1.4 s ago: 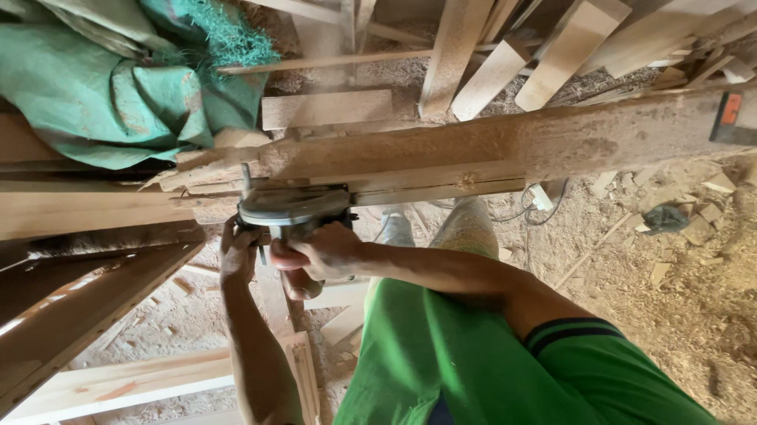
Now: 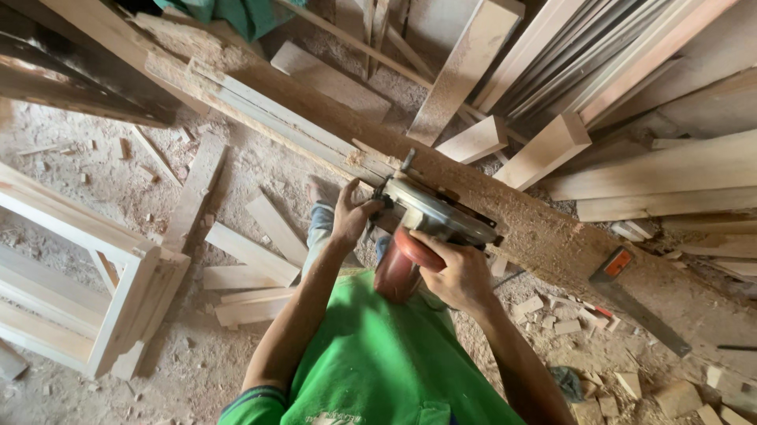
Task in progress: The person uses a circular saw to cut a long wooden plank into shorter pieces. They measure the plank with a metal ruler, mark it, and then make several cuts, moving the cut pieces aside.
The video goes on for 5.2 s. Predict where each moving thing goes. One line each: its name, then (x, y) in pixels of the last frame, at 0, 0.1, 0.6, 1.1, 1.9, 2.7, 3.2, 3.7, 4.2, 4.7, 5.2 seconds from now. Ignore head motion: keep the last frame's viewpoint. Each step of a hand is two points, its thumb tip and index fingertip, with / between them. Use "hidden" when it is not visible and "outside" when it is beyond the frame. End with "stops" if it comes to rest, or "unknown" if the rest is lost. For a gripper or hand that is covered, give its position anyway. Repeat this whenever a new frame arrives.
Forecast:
circular saw with red handle: (428, 230) (428, 227) (416, 219) (374, 196) (298, 143) (236, 108) (209, 93) (185, 87) (172, 85) (406, 205) (503, 259)
pale wooden plank with dark knot: (337, 151) (337, 151) (337, 151) (337, 151) (337, 151) (337, 151) (337, 151) (337, 151) (337, 151) (338, 159) (340, 121)
left hand: (377, 204)/(359, 178) (378, 204)/(360, 177) (365, 200)/(361, 179) (327, 179)/(333, 165) (255, 127)/(261, 117) (195, 93)/(203, 85) (169, 75)/(180, 67) (149, 70)/(154, 63) (123, 78)/(123, 62) (313, 151)/(324, 112) (331, 120)/(332, 94)
right hand: (423, 258)/(418, 233) (423, 256)/(420, 233) (415, 248)/(419, 239) (374, 219)/(375, 213) (290, 160)/(291, 158) (215, 115)/(218, 107) (181, 106)/(189, 94) (160, 98)/(155, 86) (143, 82)/(137, 88) (375, 222)/(388, 217) (464, 270)/(481, 261)

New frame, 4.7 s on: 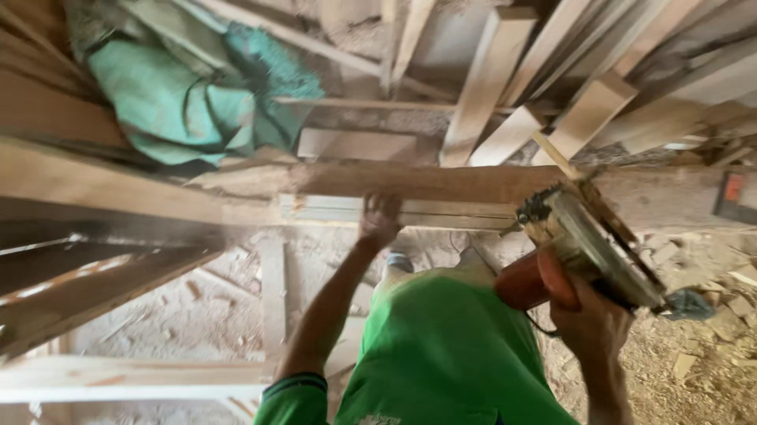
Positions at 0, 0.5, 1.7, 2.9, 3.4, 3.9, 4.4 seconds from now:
circular saw with red handle: (576, 254) (688, 261) (682, 195) (612, 228) (557, 228) (535, 231) (493, 237)
pale wooden plank with dark knot: (402, 214) (404, 185) (373, 211) (370, 190) stops
left hand: (406, 226)/(403, 189) (417, 193)/(407, 171) (459, 243)/(412, 254) (512, 227)/(469, 215) (492, 230)/(469, 214) (470, 229)/(434, 215) (435, 234)/(410, 217)
right hand: (553, 281)/(562, 270) (651, 284)/(664, 270) (677, 230)/(673, 212) (627, 252)/(619, 240) (585, 262)/(581, 252) (559, 263)/(558, 254) (506, 270)/(508, 264)

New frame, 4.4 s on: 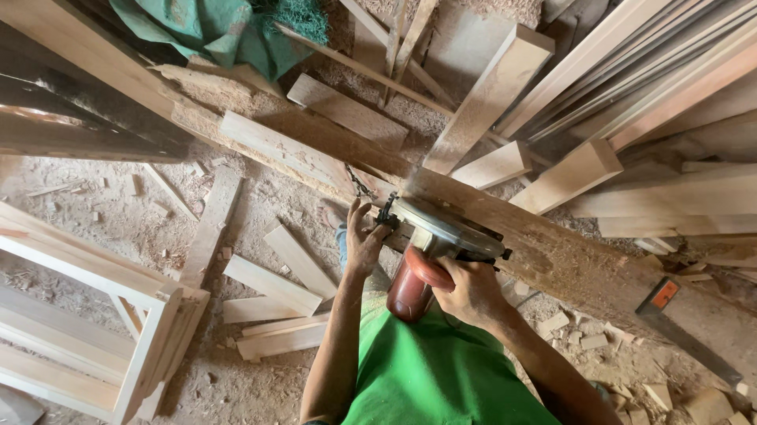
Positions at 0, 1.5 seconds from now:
circular saw with red handle: (435, 248) (329, 212)
left hand: (386, 229)/(370, 204) (290, 201)/(278, 179)
right hand: (431, 277)/(435, 272) (312, 240)/(314, 228)

